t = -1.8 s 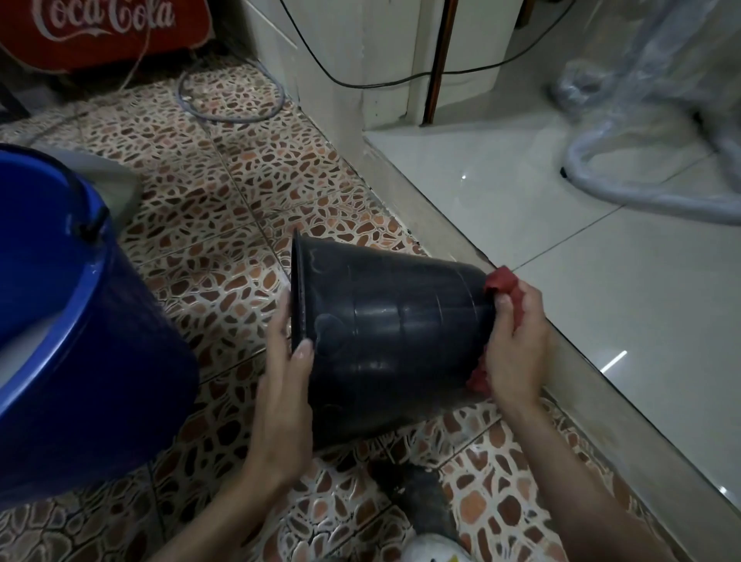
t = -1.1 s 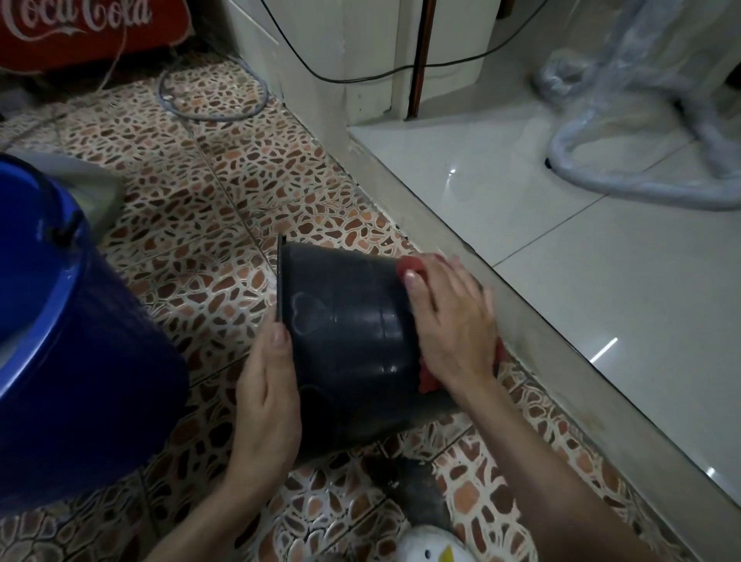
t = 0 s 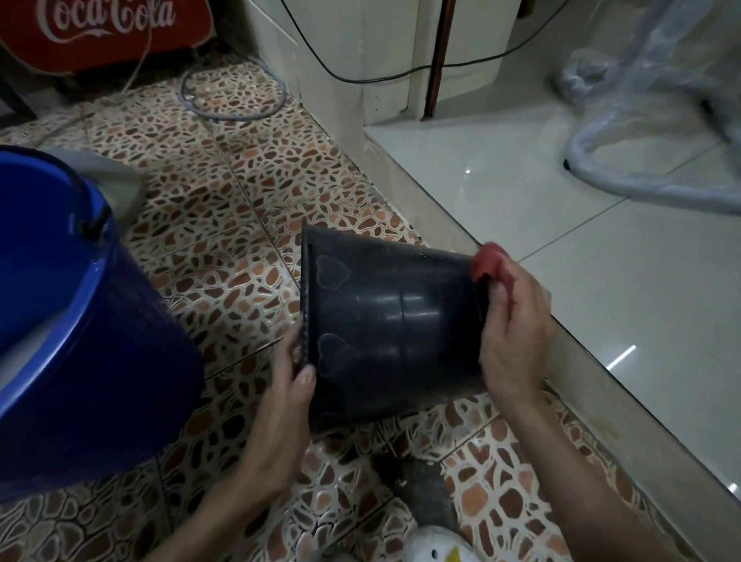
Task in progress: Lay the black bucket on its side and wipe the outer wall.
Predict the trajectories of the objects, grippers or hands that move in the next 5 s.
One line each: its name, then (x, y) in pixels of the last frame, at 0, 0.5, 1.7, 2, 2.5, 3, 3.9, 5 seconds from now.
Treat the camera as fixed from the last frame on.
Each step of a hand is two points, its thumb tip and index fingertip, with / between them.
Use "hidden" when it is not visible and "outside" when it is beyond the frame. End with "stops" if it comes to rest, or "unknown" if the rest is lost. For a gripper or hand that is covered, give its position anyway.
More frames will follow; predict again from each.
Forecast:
black plastic bucket: (394, 327) (395, 325) (401, 338) (401, 340) (391, 345) (396, 346) (399, 351) (395, 344)
red rag: (493, 276) (371, 295) (497, 313) (387, 302) (470, 280) (399, 294) (354, 316) (460, 309)
left hand: (314, 354)/(306, 301) (302, 275)/(327, 260) (311, 362)/(323, 321) (291, 224)/(336, 248) (306, 293)/(344, 290) (307, 294)/(338, 276) (285, 238)/(312, 251) (313, 258)/(343, 255)
right hand: (498, 285)/(495, 260) (360, 290)/(361, 247) (508, 284)/(499, 278) (365, 308)/(357, 270) (486, 279)/(477, 265) (404, 252)/(409, 226) (343, 321)/(336, 281) (464, 278)/(460, 256)

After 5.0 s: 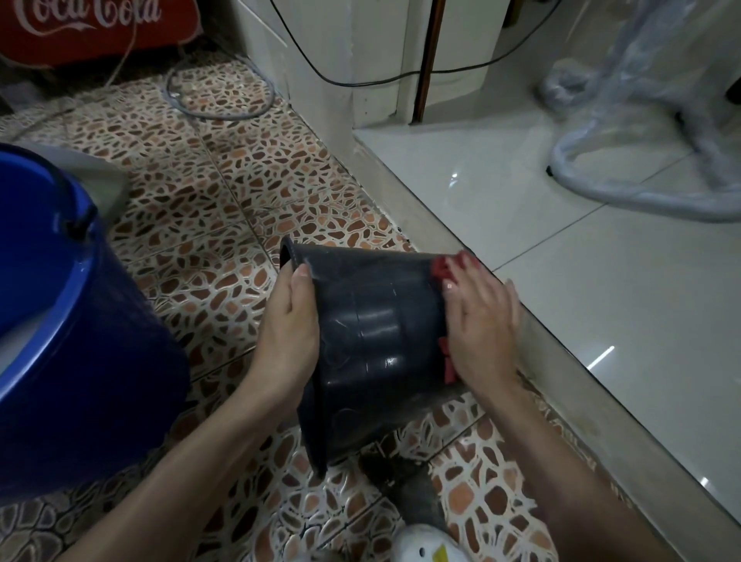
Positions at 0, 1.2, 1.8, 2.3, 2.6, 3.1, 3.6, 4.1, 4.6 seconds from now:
red rag: (448, 311) (353, 314) (350, 311) (437, 318) (325, 297) (487, 310) (432, 305) (336, 295) (440, 284)
left hand: (304, 260)/(334, 256) (295, 261)/(298, 251) (296, 256)/(296, 255) (293, 273)/(283, 249) (290, 277)/(292, 245) (291, 240)/(293, 229) (288, 278)/(309, 258) (284, 287)/(301, 261) (290, 286)/(305, 253)
right hand: (451, 281)/(448, 259) (355, 316)/(357, 283) (350, 316)/(353, 288) (420, 308)/(423, 284) (328, 288)/(326, 262) (490, 280)/(490, 269) (438, 285)/(439, 268) (336, 299)/(341, 261) (448, 275)/(457, 235)

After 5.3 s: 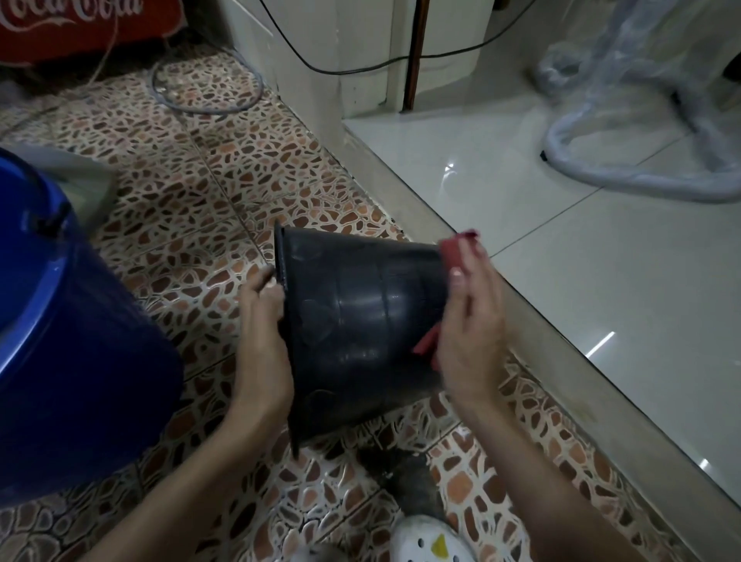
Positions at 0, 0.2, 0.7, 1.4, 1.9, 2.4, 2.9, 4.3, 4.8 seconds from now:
red rag: (454, 287) (329, 295) (392, 291) (439, 286) (469, 300) (371, 295) (307, 273) (354, 279) (388, 266)
left hand: (274, 264)/(292, 256) (276, 237)/(289, 228) (270, 269)/(267, 231) (255, 226)/(290, 234) (272, 267)/(276, 242) (264, 315)/(289, 284) (250, 219)/(276, 221) (276, 331)/(264, 280) (272, 202)/(289, 230)
right hand: (440, 276)/(447, 242) (340, 314)/(342, 267) (402, 285)/(403, 244) (433, 265)/(429, 237) (481, 270)/(481, 249) (391, 289)/(392, 257) (311, 277)/(306, 244) (359, 268)/(354, 240) (381, 268)/(378, 236)

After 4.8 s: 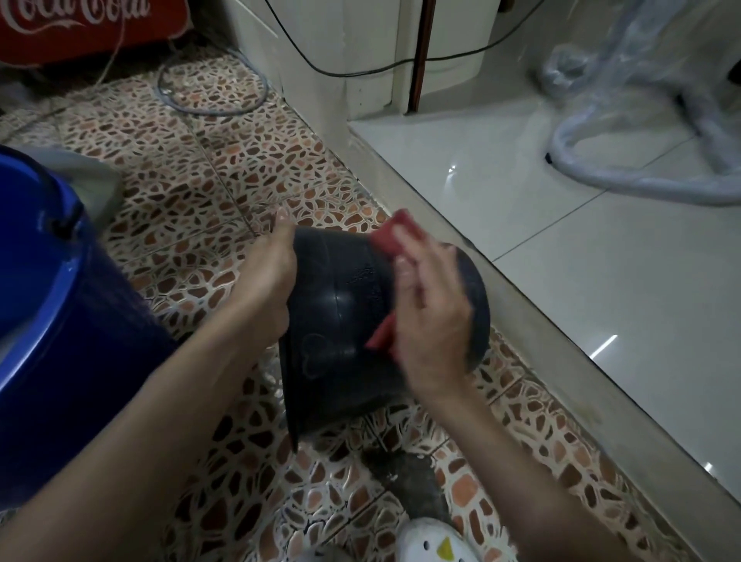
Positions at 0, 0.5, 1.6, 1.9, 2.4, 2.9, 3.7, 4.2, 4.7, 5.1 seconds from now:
black plastic bucket: (377, 324) (372, 321) (371, 331) (369, 326) (367, 322) (370, 319) (369, 320) (369, 327) (376, 324) (380, 306)
red rag: (396, 269) (470, 294) (447, 305) (351, 317) (443, 295) (480, 297) (325, 302) (469, 271) (395, 266) (488, 311)
left hand: (281, 204)/(297, 233) (277, 249)/(276, 228) (268, 253)/(251, 225) (267, 242)/(252, 219) (266, 237)/(252, 216) (266, 231)/(249, 213) (252, 229)/(258, 223) (275, 263)/(256, 236) (294, 334)/(279, 288) (309, 291)/(298, 253)
right hand: (390, 270)/(386, 239) (486, 270)/(491, 247) (455, 300)/(465, 270) (362, 317)/(369, 277) (422, 297)/(438, 260) (482, 297)/(505, 265) (326, 314)/(323, 279) (479, 265)/(483, 249) (400, 264)/(397, 239) (501, 277)/(495, 271)

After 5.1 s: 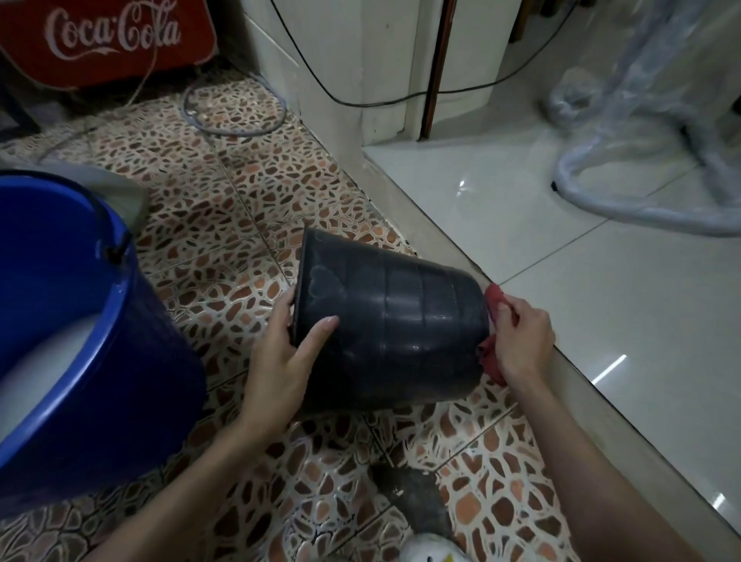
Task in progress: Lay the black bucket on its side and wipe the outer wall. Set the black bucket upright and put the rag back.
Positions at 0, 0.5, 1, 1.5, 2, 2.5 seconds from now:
black plastic bucket: (391, 327) (347, 273) (364, 284) (345, 299) stops
red rag: (493, 334) (502, 339) (512, 358) (458, 341) outside outside
left hand: (328, 314)/(318, 278) (363, 269)/(372, 237) (350, 374)/(367, 358) (386, 335)/(387, 275) outside outside
right hand: (506, 302)/(501, 295) (522, 300)/(517, 285) (519, 330)/(528, 308) (447, 301)/(453, 244) outside outside

